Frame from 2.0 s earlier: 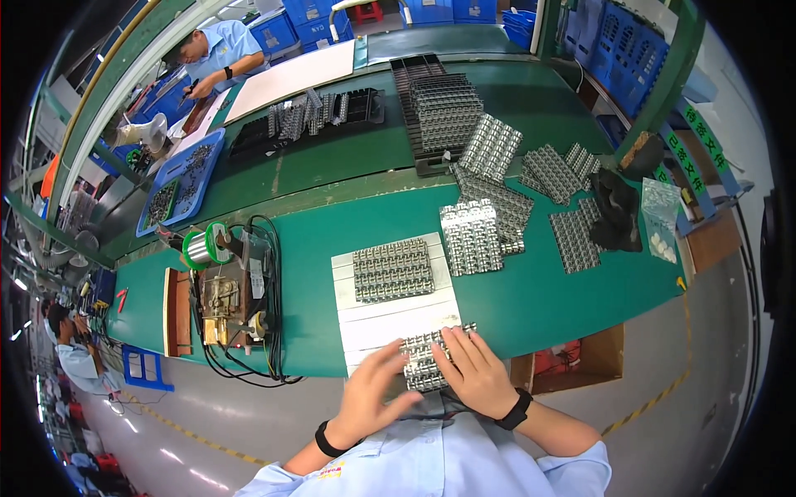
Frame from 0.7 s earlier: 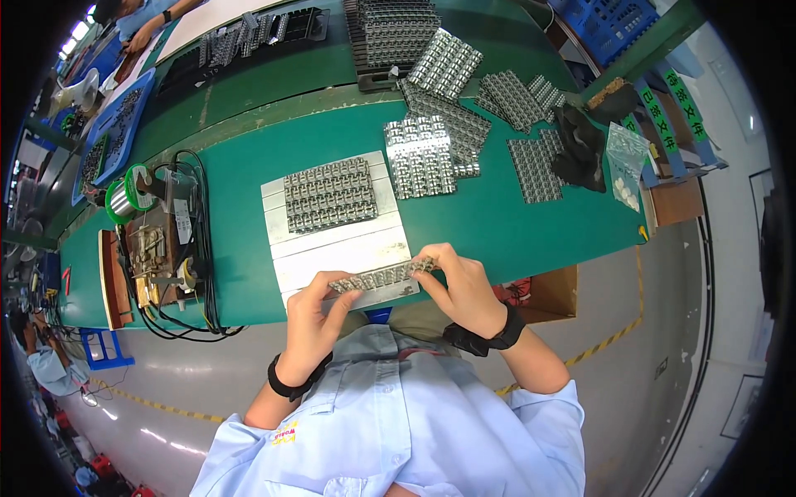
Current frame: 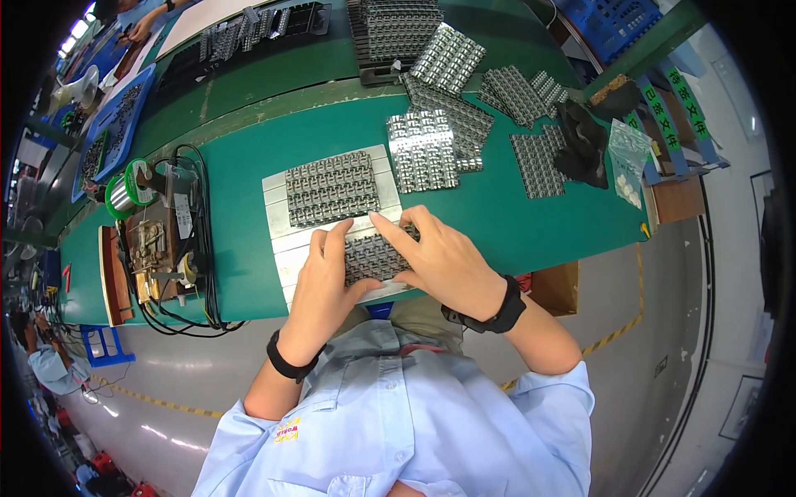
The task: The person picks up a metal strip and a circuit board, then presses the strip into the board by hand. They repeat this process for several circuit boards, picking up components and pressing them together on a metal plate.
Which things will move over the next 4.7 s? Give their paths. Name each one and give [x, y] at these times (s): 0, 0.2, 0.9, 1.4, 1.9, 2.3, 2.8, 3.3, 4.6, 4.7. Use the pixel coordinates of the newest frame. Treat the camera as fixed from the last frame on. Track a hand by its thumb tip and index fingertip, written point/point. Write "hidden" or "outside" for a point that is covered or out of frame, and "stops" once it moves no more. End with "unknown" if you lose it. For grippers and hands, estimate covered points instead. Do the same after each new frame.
metal-studded circuit board: [377, 255] [377, 252] [369, 255] [373, 253] [381, 250] [385, 206] [333, 185] stops
narrow circuit board strip: hidden hidden hidden hidden hidden [382, 276] [387, 275] [385, 276] [384, 267] [384, 247]
left hand: [375, 286]/[347, 219] [376, 286]/[348, 216] [355, 282]/[321, 224] [364, 283]/[317, 227] [370, 285]/[309, 227] [368, 285]/[323, 233] [366, 281]/[357, 273] [372, 276]/[369, 277] [363, 266]/[355, 257] [351, 266]/[337, 248]
right hand: [403, 275]/[377, 217] [404, 276]/[374, 215] [402, 281]/[376, 215] [401, 272]/[376, 219] [399, 244]/[382, 225] [401, 210]/[385, 188] [367, 197]/[361, 172] [401, 271]/[401, 267] [401, 255]/[403, 254] [404, 249]/[403, 251]

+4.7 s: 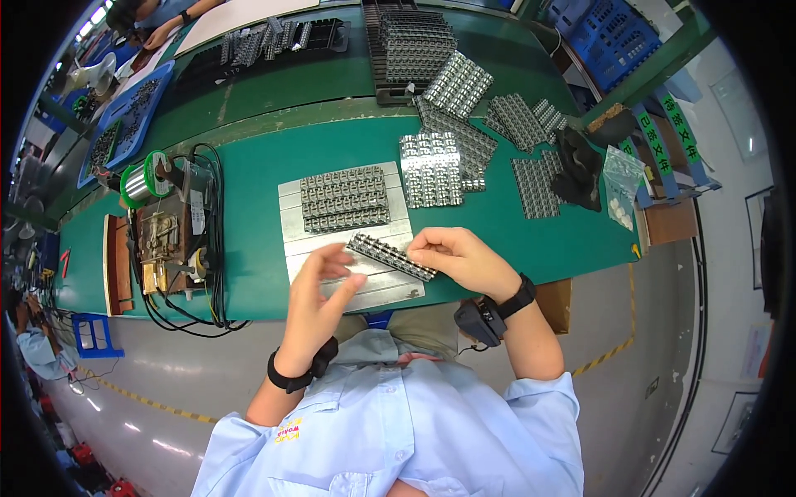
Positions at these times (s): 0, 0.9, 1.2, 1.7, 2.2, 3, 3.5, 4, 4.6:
narrow circuit board strip: [391, 257] [437, 204] [378, 193] [345, 214] stops
thin edge strip: hidden [403, 267] [407, 267] [397, 270] [602, 303] hidden hidden hidden hidden
metal-studded circuit board: [432, 170] [432, 170] [432, 170] [432, 170] [432, 170] [434, 170] [392, 270] [380, 273] [381, 266]
left hand: [360, 273]/[347, 255] [367, 281]/[368, 278] [377, 278]/[379, 272] [369, 285]/[372, 275] [373, 286]/[384, 267] [314, 284]/[324, 281] [363, 272]/[350, 238] [365, 287]/[350, 248] [373, 294]/[375, 235]
right hand: [410, 259]/[408, 262] [455, 220]/[448, 221] [400, 188]/[402, 184] [399, 248]/[397, 233] [576, 324]/[580, 319] [458, 192]/[462, 180] [429, 254]/[423, 244] [411, 279]/[401, 244] [406, 281]/[385, 238]

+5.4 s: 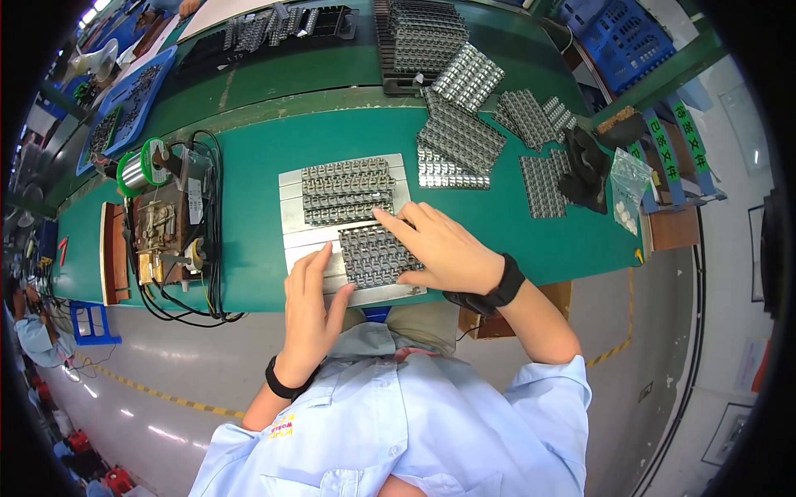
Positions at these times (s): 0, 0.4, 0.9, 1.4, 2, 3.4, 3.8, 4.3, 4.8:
metal-studded circuit board: [379, 255] [384, 253] [382, 270] [371, 266] [376, 293] [524, 195] [572, 211] [369, 172] [347, 185]
left hand: [352, 292]/[329, 244] [358, 281]/[358, 261] [361, 273]/[350, 244] [356, 271]/[357, 259] [357, 301]/[374, 272] [420, 279]/[423, 266] [422, 262]/[428, 254] [336, 284]/[336, 274] [356, 300]/[357, 277]
right hand: [408, 279]/[378, 212] [408, 287]/[396, 220] [418, 271]/[402, 258] [405, 265]/[394, 254] [404, 291]/[396, 273] [522, 196]/[517, 175] [564, 217]/[571, 192] [409, 188]/[387, 157] [369, 303]/[355, 267]

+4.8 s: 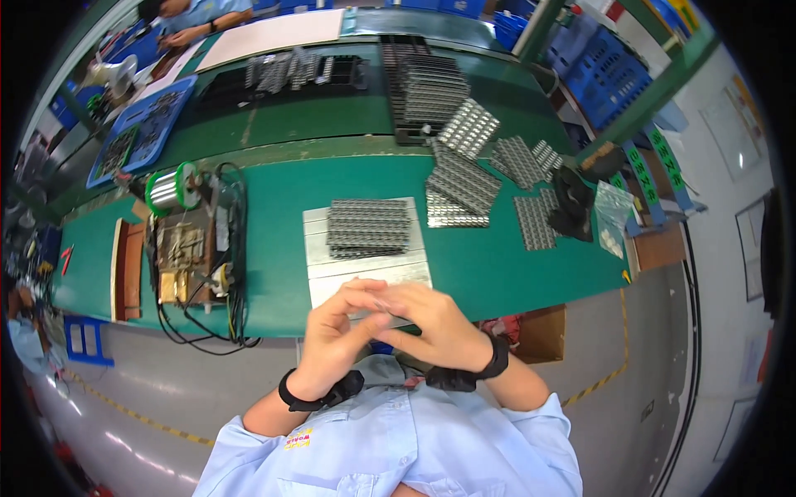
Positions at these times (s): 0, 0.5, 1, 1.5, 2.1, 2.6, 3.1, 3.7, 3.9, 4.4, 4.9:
metal-studded circuit board: [464, 180] [464, 180] [458, 179] [472, 198] [404, 288] [405, 297] [401, 287] [401, 286] [400, 286] [403, 261] [407, 258]
left hand: [380, 321]/[381, 301] [384, 319]/[388, 309] [349, 327]/[351, 323] [360, 317]/[363, 309] [381, 304]/[376, 296] [386, 314]/[368, 309] [386, 314]/[362, 298] [381, 316]/[359, 287] [379, 314]/[357, 284] [376, 299]/[353, 270] [369, 303]/[369, 294]
right hand: [391, 325]/[379, 293] [565, 324]/[579, 311] [455, 210]/[467, 161] [472, 223]/[488, 178] [425, 313]/[434, 251] [426, 308]/[436, 258] [423, 304]/[418, 250] [422, 309]/[426, 245] [420, 307]/[424, 244] [416, 295]/[431, 234] [419, 319]/[415, 276]

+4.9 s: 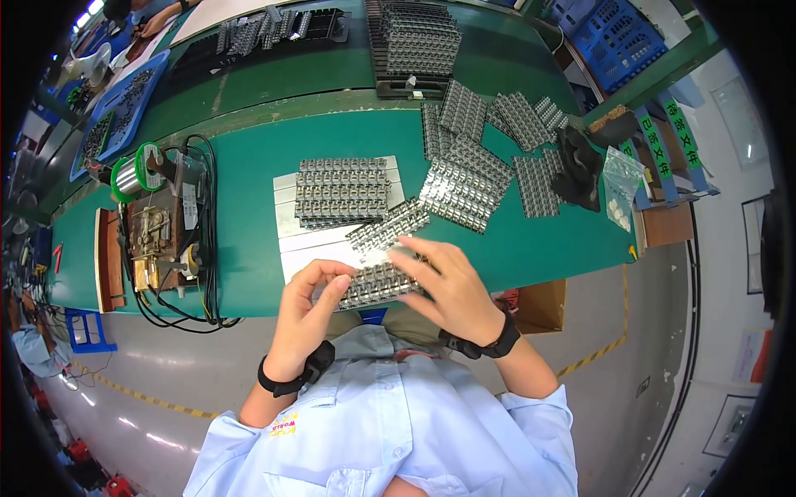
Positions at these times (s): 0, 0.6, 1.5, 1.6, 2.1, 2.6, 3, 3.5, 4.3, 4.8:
metal-studded circuit board: [388, 226] [382, 229] [381, 263] [380, 266] [388, 282] [377, 275] [420, 235] [367, 256] [341, 174] [341, 174]
half-size circuit board piece: [377, 285] [343, 182] [341, 191] stops
left hand: [345, 278]/[346, 267] [305, 182]/[301, 178] [368, 271]/[371, 260] [367, 274]/[371, 262] [379, 307]/[378, 276] [349, 312]/[327, 267] [379, 292]/[376, 264] [367, 273]/[364, 269] [353, 298]/[357, 292] [350, 299]/[358, 287]
right hand: [403, 294]/[397, 247] [425, 230]/[404, 209] [412, 266]/[401, 252] [409, 270]/[398, 257] [406, 295]/[399, 270] [412, 286]/[401, 264] [429, 265]/[426, 243] [412, 272]/[403, 252] [393, 235]/[392, 214] [419, 290]/[411, 282]

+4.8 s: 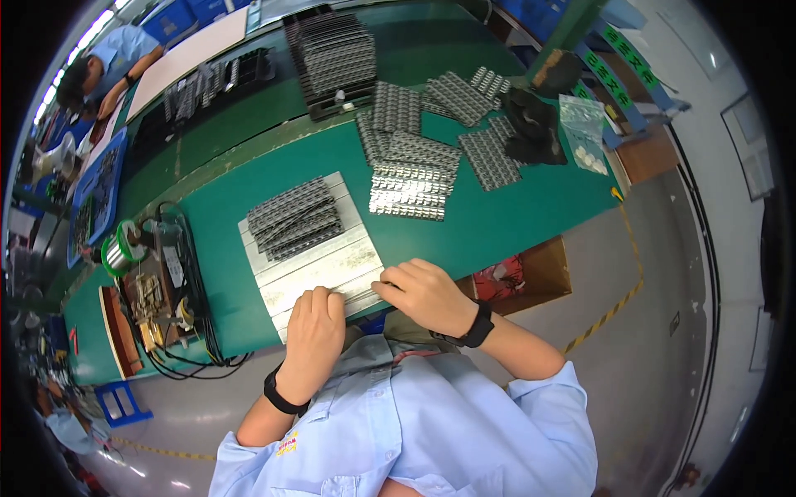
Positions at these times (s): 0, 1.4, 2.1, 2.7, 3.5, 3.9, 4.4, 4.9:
metal-studded circuit board: [409, 190] [417, 197] [348, 278] [341, 266] [339, 261] [349, 272] [327, 292] [327, 285]
left hand: [333, 316]/[336, 304] [330, 318]/[323, 298] [341, 297]/[322, 293] [340, 295]/[301, 267] [280, 293]/[283, 266] [302, 293]/[306, 280] [305, 298]/[309, 286] [303, 293]/[308, 279]
right hand: [394, 292]/[384, 287] [427, 225]/[427, 177] [383, 289]/[362, 245] [376, 280]/[351, 222] [366, 283]/[362, 229] [379, 278]/[376, 246] [357, 278]/[353, 271] [355, 268]/[352, 265]

